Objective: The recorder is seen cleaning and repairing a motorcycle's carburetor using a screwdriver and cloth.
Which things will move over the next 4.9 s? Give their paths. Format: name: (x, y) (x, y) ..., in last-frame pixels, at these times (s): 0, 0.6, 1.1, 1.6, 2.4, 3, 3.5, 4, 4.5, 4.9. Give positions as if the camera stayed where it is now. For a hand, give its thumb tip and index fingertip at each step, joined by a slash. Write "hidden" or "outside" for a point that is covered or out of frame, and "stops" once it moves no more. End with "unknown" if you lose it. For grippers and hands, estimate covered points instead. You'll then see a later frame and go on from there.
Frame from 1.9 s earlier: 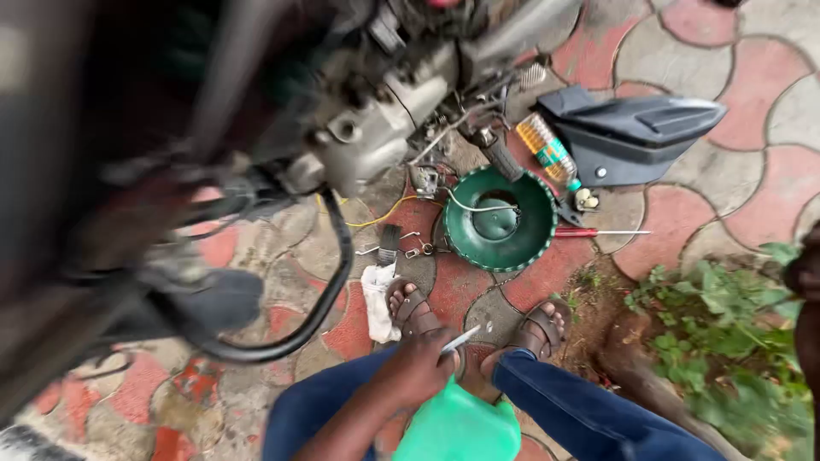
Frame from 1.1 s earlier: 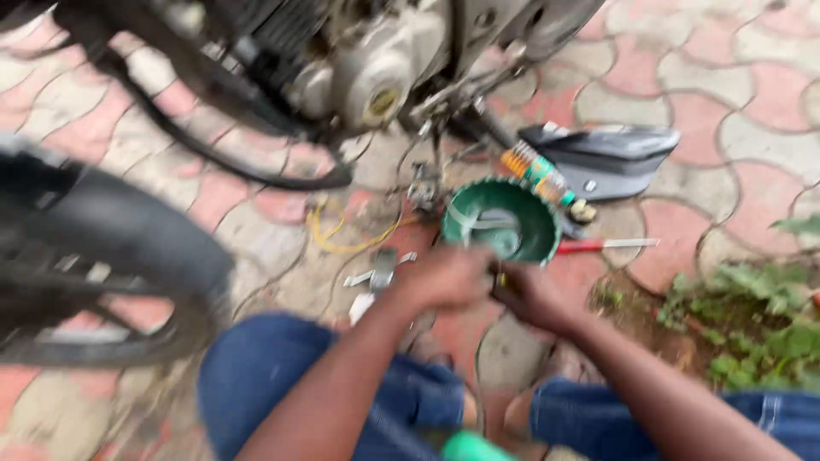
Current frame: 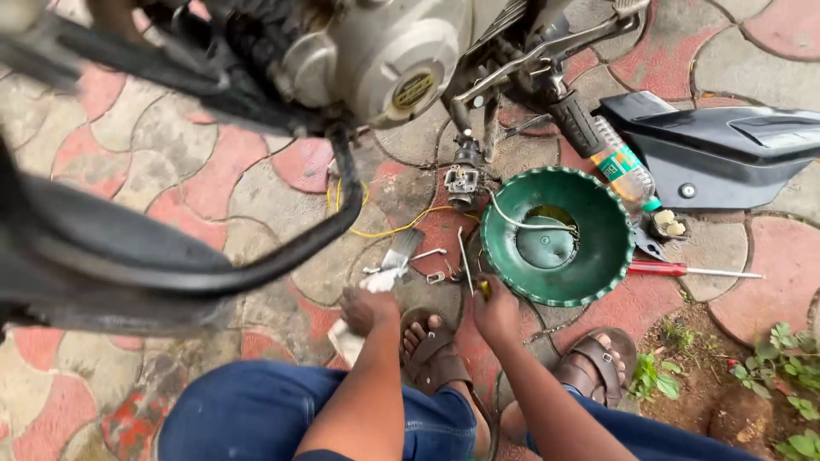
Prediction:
white cloth rag: (363, 311) (377, 286) (371, 262) (374, 281) (286, 286) (380, 323) (541, 296) (562, 278) (555, 278) (515, 293)
black paintbrush: (400, 254) hidden hidden hidden (356, 233) (346, 238) (337, 242) (337, 242) (389, 205) (392, 244)
silver spanner: (465, 260) (477, 242) stops
small yellow screwdriver: (484, 288) (482, 314) stops
left hand: (379, 291)/(354, 288) (327, 301)/(284, 306) (289, 285)/(291, 302) (347, 260)/(353, 259) (255, 277)/(238, 251) (314, 389)/(327, 278) (539, 359)/(473, 261) (433, 227)/(404, 201) (367, 225)/(368, 209) (361, 249)/(373, 232)
right hand: (479, 289)/(482, 275) (471, 326)/(468, 308) (445, 338)/(438, 324) (484, 353)/(484, 298) (520, 453)/(499, 368) (464, 427)/(467, 330) (550, 305)/(550, 275) (565, 291)/(565, 259) (563, 291)/(558, 253) (498, 302)/(519, 243)

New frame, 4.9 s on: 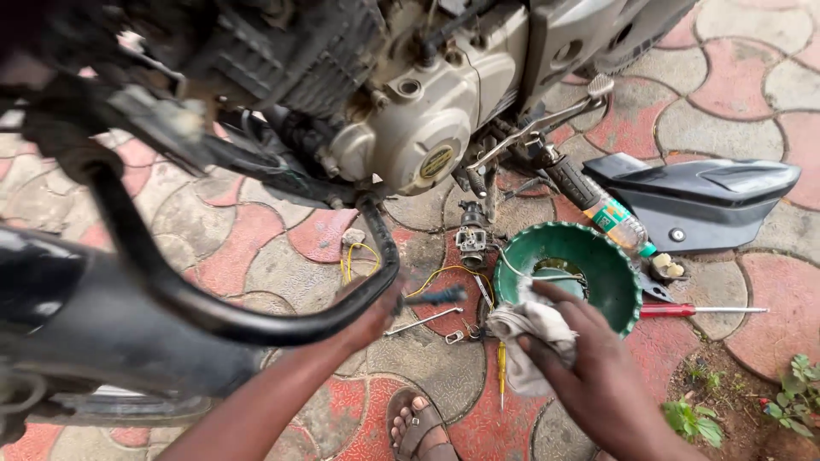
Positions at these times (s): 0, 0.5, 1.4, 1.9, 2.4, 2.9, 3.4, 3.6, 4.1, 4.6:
white cloth rag: (532, 336) (451, 410) (488, 382) (525, 346) (511, 347) (507, 345) (462, 388) (519, 331) (460, 378) (497, 409)
black paintbrush: (420, 300) (420, 323) (418, 393) (406, 354) (491, 382) (476, 404) outside (429, 436) outside outside
left hand: (387, 307)/(397, 291) (441, 409)/(461, 359) (395, 351)/(421, 358) (420, 356)/(411, 336) (464, 329)/(488, 348) (463, 332)/(499, 354) (414, 299)/(421, 300) (355, 294)/(375, 295) (410, 298)/(418, 309) (418, 315)/(443, 334)
right hand: (525, 341)/(535, 292) (466, 432)/(445, 379) (473, 411)/(469, 352) (558, 306)/(530, 300) (479, 367)/(480, 350) (472, 364)/(474, 351) (440, 423)/(434, 389) (496, 352)/(500, 332) (448, 404)/(448, 369) (471, 424)/(452, 385)

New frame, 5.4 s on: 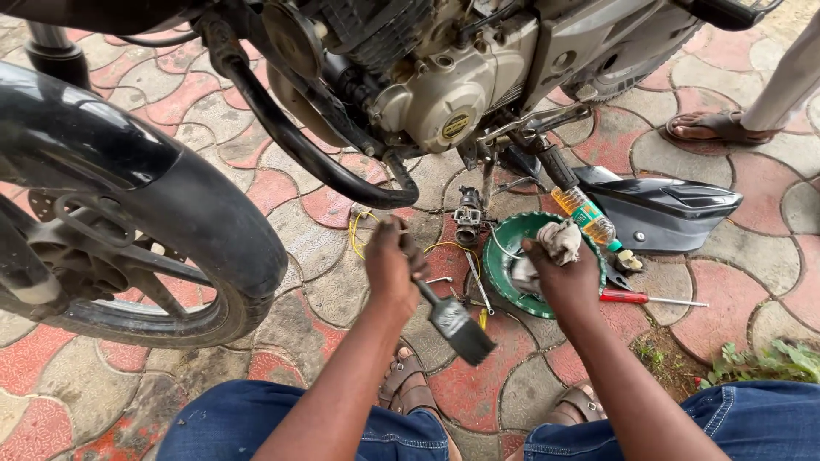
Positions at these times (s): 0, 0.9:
white cloth rag: (551, 250) (518, 292)
right hand: (526, 246)/(535, 244) (508, 291)/(529, 277)

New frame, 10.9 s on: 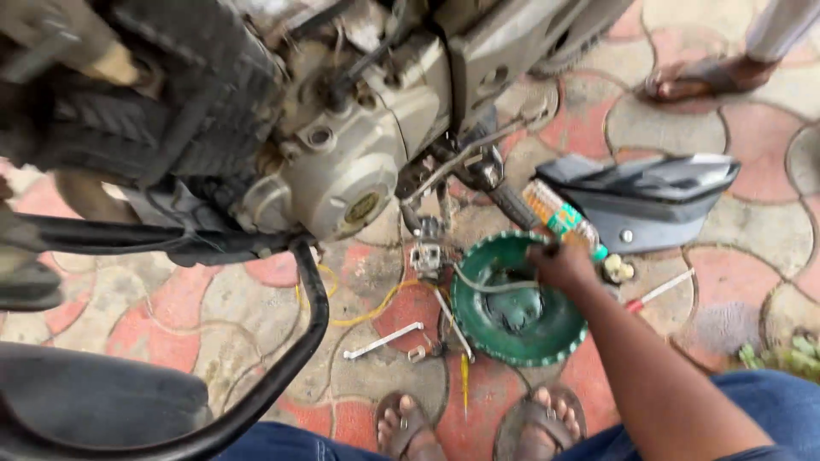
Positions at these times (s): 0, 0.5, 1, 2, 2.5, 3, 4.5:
black paintbrush: (523, 271) (570, 265) (546, 288) (566, 284) stops
metal carburetor with hose: (428, 256) (428, 256) (428, 256) (426, 255) (383, 278) (401, 393) (342, 368)
right hand: (532, 246)/(542, 254) (560, 261)/(558, 271) (567, 280)/(557, 288) (481, 391)/(479, 355) (472, 400)/(476, 380) (491, 341)/(438, 347) (430, 354)/(434, 340)

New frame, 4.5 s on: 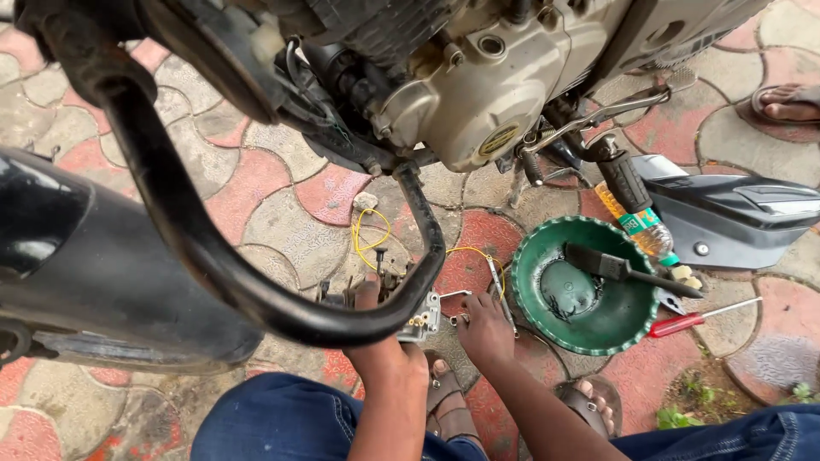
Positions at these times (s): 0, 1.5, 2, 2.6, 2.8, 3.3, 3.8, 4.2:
metal carburetor with hose: (400, 307) (424, 309) (454, 325) (463, 317) (477, 305) (479, 297) (461, 305) (462, 294)
silver spanner: (501, 295) (501, 295) (540, 295) (619, 297) (658, 298) (610, 271) (476, 359) (481, 349)
left hand: (372, 281)/(360, 286) (386, 282)/(380, 280) (428, 290)/(422, 283) (438, 284)/(454, 286) (451, 269)/(471, 263) (443, 258)/(436, 252) (440, 264)/(440, 263) (440, 258)/(431, 262)
right hand: (461, 320)/(466, 307) (479, 328)/(482, 310) (486, 304)/(491, 297) (621, 365)/(596, 340) (637, 380)/(700, 312) (587, 283)/(575, 274) (479, 371)/(469, 381) (481, 352)/(469, 374)

